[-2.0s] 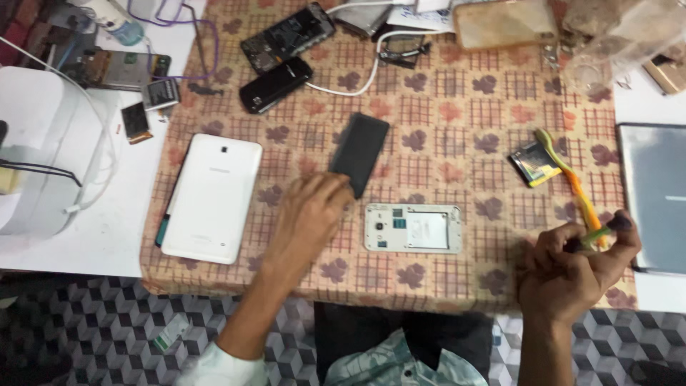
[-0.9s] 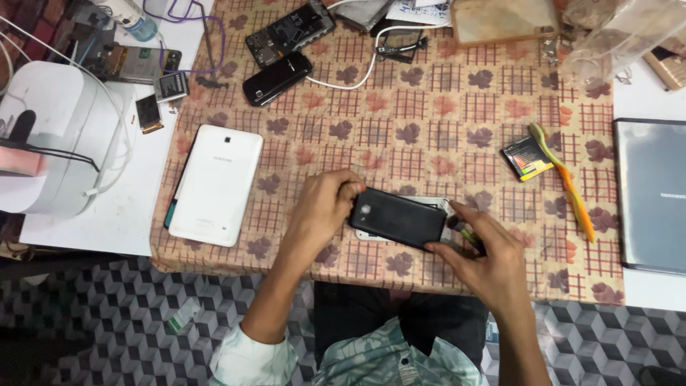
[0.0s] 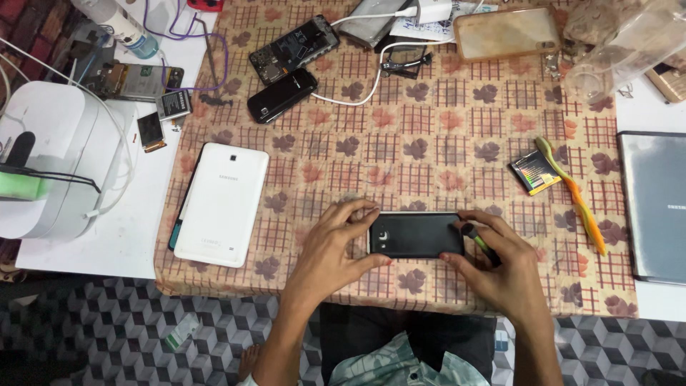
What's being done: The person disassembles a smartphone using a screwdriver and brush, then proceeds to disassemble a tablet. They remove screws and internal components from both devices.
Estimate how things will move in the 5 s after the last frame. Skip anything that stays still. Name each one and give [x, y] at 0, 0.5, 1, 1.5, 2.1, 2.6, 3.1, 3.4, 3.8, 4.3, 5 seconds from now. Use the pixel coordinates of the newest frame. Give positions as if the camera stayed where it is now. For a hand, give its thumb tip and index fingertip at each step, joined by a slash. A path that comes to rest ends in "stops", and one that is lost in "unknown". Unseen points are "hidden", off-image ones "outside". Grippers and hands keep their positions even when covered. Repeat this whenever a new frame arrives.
black phone back cover: [416, 235] [416, 237] [416, 241] [433, 238] [426, 231] [421, 227] [310, 165] [236, 196] [247, 189] stops
white-framed smartphone: [416, 234] [416, 236] [417, 242] [433, 235] [427, 229] [421, 232] [312, 169] [237, 198] [246, 191] stops
green and black screwdriver: [481, 244] [475, 252] [468, 244] [492, 234] [497, 238] [486, 255] [482, 238] [475, 251] [484, 253] [494, 242] [490, 267]
black smartphone with exposed internals: [294, 49] [294, 49] [294, 49] [294, 49] [294, 49] [294, 49] [294, 49] [294, 49] [294, 49] [317, 41] [417, 199]
left hand: [385, 266]/[375, 218] [383, 263]/[381, 213] [388, 272]/[381, 210] [388, 230]/[390, 215] [388, 225]/[387, 218] [396, 249]/[390, 218] [288, 209]/[284, 194] [210, 232]/[206, 212] [201, 205]/[206, 171] [322, 78]/[303, 35] [435, 207]/[382, 143]
right hand: [447, 260]/[458, 227] [442, 267]/[450, 231] [442, 269]/[455, 212] [469, 237]/[478, 255] [463, 246]/[465, 243] [456, 256]/[453, 244] [456, 243]/[472, 201] [454, 251]/[456, 227] [461, 251]/[465, 233] [473, 239]/[473, 233] [447, 305]/[465, 231]

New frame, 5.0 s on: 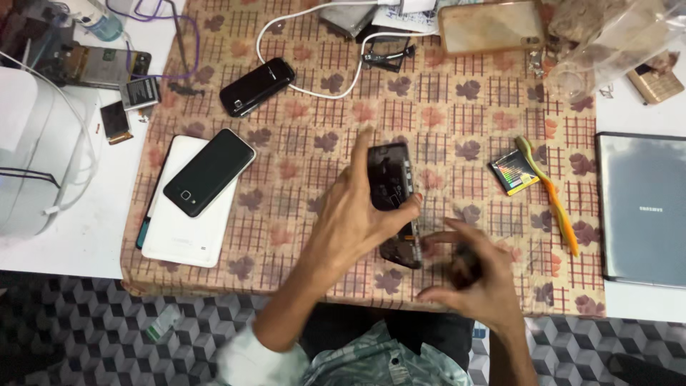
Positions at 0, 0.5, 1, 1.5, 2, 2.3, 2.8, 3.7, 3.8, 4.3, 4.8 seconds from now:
green and black screwdriver: [465, 264] [497, 234] [483, 221] [497, 228] [501, 230] [500, 230] [530, 222] [511, 212] [511, 212] [510, 213] [518, 217]
black smartphone with exposed internals: [394, 204] [404, 230] [404, 226] [401, 224] [407, 223] stops
small phone circuit board: hidden [443, 232] [443, 222] stops
left hand: [415, 202]/[363, 131] [367, 236]/[347, 230] [377, 243]/[344, 241] [394, 256]/[371, 205] [414, 255]/[393, 196] [437, 250]/[424, 202] [427, 253]/[416, 229] [436, 258]/[423, 192] [434, 248]/[421, 194] [414, 225]/[418, 193] [417, 222]/[417, 212]
right hand: [421, 299]/[444, 227] [458, 236]/[466, 219] [457, 218]/[461, 207] [469, 224]/[468, 210] [470, 226]/[474, 208] [478, 220]/[470, 209] [517, 215]/[506, 201] [488, 229]/[540, 192] [487, 229]/[539, 193] [480, 226]/[549, 193] [495, 221]/[536, 197]

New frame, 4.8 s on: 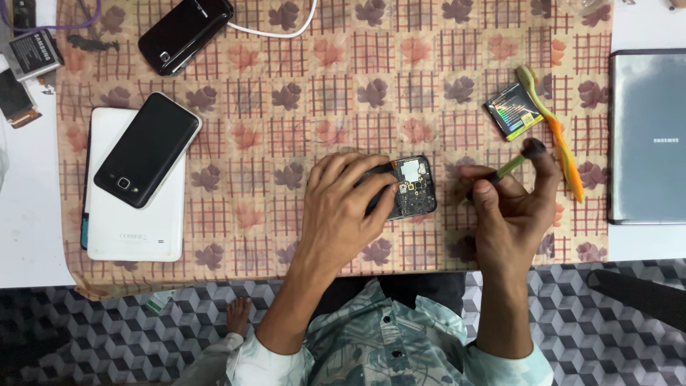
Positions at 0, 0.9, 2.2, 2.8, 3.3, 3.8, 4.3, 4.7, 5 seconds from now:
green and black screwdriver: [504, 170] [501, 206] [486, 252] [449, 256] [432, 270] [421, 244] [479, 265] [481, 255] [488, 240]
left hand: [390, 190]/[389, 178] [386, 191]/[387, 171] [412, 227]/[392, 162] [396, 240]/[397, 163] [393, 232]/[395, 166] [392, 232]/[393, 167] [408, 224]/[398, 165] [407, 223]/[401, 163] [414, 227]/[398, 163]
right hand: [479, 178]/[524, 145] [475, 202]/[504, 197] [456, 238]/[462, 229] [423, 237]/[431, 229] [416, 242]/[421, 239] [412, 250]/[408, 244] [472, 247]/[456, 236] [471, 236]/[458, 228] [463, 227]/[451, 225]

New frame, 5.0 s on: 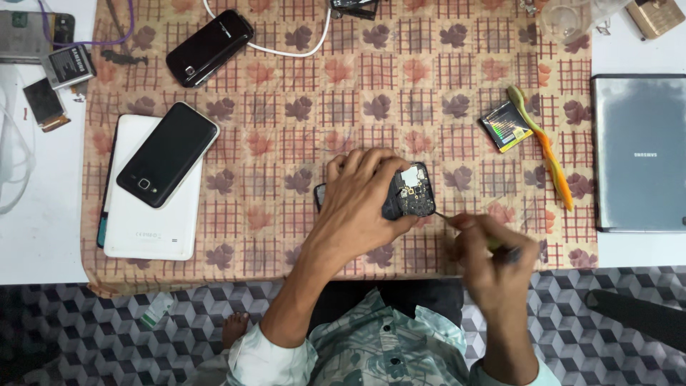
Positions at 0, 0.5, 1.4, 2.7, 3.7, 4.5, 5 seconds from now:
green and black screwdriver: [488, 240] [503, 231] [487, 207] [496, 205] [499, 205] [501, 206] [491, 178]
small phone circuit board: [415, 190] [411, 190] [412, 193] [411, 186] [381, 156] [356, 126] [362, 110]
left hand: [418, 227]/[403, 167] [425, 231]/[405, 161] [422, 228]/[409, 167] [423, 211]/[413, 179] [370, 161]/[378, 149] [346, 126]/[349, 118] [349, 118]/[343, 77]
right hand: [464, 227]/[453, 227] [490, 220]/[469, 218] [474, 202]/[475, 196] [499, 204]/[495, 198] [502, 205]/[497, 198] [500, 195]/[490, 196] [473, 199]/[503, 168]

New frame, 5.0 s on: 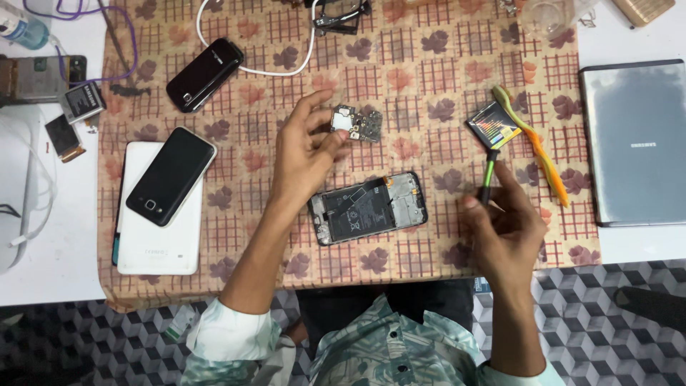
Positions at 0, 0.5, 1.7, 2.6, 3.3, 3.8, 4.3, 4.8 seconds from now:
green and black screwdriver: [488, 180] [470, 152] stops
black smartphone with exposed internals: [368, 207] [368, 207] [362, 204] [354, 188] stops
yellow and orange toothbrush: [535, 143] [535, 143] [558, 138] [414, 222] [408, 234] [439, 214] [443, 200] [456, 195]
left hand: [341, 132]/[333, 95] [383, 179]/[363, 155] [383, 229]/[372, 192] [376, 212]/[351, 162] [378, 210]/[348, 155] [372, 211]/[351, 154] [360, 213]/[349, 155] [360, 212]/[349, 155]
right hand: [470, 202]/[500, 169] [467, 204]/[480, 173] [570, 173]/[570, 154] [430, 247]/[416, 221] [425, 263]/[400, 228] [450, 236]/[443, 225] [469, 206]/[451, 205] [470, 207]/[453, 200]

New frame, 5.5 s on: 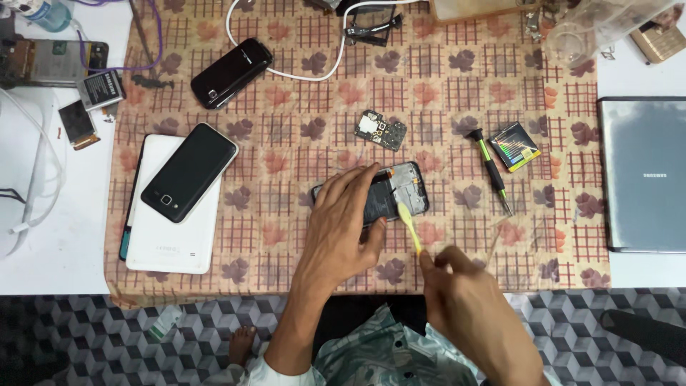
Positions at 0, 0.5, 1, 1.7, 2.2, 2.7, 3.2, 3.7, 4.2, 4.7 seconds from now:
yellow and orange toothbrush: [420, 252] [416, 228] [432, 219] [446, 235] [448, 235] [432, 241] [423, 250] [442, 217] [417, 214] [420, 215]
left hand: [379, 223]/[372, 165] [380, 226]/[375, 168] [380, 225]/[374, 167] [379, 225]/[372, 167] [375, 224]/[368, 168] [379, 224]/[372, 168] [380, 224]/[375, 168] [380, 224]/[377, 169] [382, 224]/[377, 168] [401, 219]/[380, 175]
right hand: [434, 279]/[416, 252] [428, 254]/[429, 248] [445, 253]/[431, 224] [453, 265]/[441, 234] [449, 261]/[441, 235] [438, 275]/[427, 242] [434, 285]/[426, 248] [445, 253]/[444, 219] [425, 247]/[415, 206] [429, 257]/[417, 210]

